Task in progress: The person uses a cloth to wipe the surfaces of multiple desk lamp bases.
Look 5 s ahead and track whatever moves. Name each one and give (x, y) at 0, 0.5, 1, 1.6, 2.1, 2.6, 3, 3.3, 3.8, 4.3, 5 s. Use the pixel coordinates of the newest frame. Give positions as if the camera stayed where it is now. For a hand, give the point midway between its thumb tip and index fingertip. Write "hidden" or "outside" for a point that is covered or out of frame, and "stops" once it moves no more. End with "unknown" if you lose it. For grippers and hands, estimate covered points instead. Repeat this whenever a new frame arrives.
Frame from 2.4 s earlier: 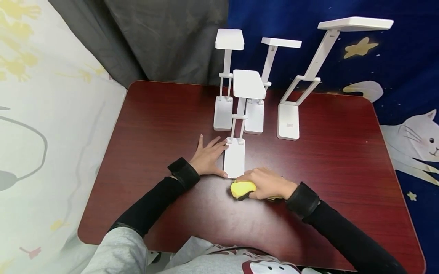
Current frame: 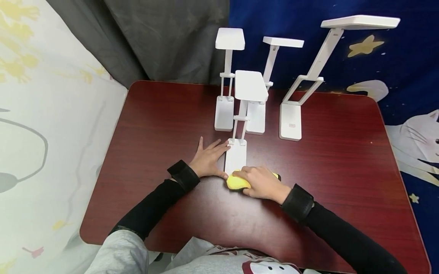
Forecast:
yellow and black cloth: (241, 183) (261, 146) (257, 162) (260, 187) (255, 145) (256, 166) (256, 187) (231, 194) (245, 192) (237, 193) (246, 191)
right hand: (242, 184) (262, 146) (258, 162) (259, 182) (258, 145) (258, 166) (255, 186) (233, 193) (247, 192) (240, 193) (249, 191)

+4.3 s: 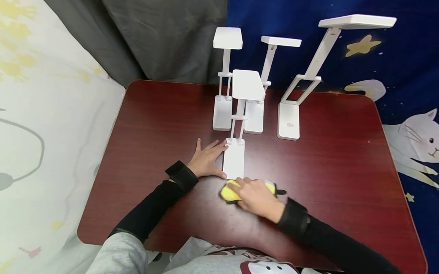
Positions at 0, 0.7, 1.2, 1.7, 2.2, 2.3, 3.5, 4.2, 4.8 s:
yellow and black cloth: (235, 193) (244, 191) (255, 153) (242, 160) (248, 190) (248, 183) (244, 194) (243, 164) (245, 163)
right hand: (238, 193) (247, 190) (257, 154) (244, 159) (247, 186) (247, 181) (244, 191) (244, 164) (242, 165)

